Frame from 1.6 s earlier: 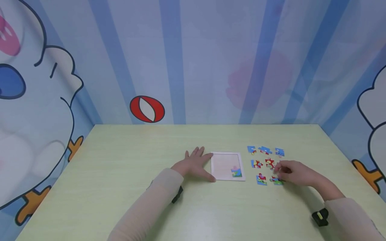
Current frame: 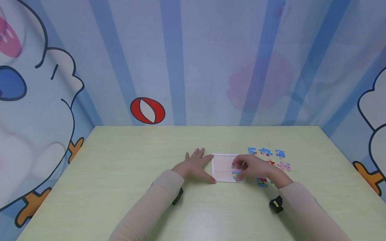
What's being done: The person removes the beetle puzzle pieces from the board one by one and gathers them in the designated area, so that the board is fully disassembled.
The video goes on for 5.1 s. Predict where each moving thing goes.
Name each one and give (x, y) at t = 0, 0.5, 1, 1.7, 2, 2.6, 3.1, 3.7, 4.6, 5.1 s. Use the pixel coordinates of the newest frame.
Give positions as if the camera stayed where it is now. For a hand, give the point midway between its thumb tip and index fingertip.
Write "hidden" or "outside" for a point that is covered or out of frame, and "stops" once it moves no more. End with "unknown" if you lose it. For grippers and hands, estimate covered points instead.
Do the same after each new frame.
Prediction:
blue and green corner puzzle piece: (237, 174) (237, 174) (237, 174) (237, 173) (238, 174) (238, 175) (254, 174) (285, 179) (295, 184) (294, 183)
right hand: (231, 168) (231, 170) (232, 170) (232, 169) (233, 168) (234, 167) (249, 166) (277, 171) (283, 175) (283, 175)

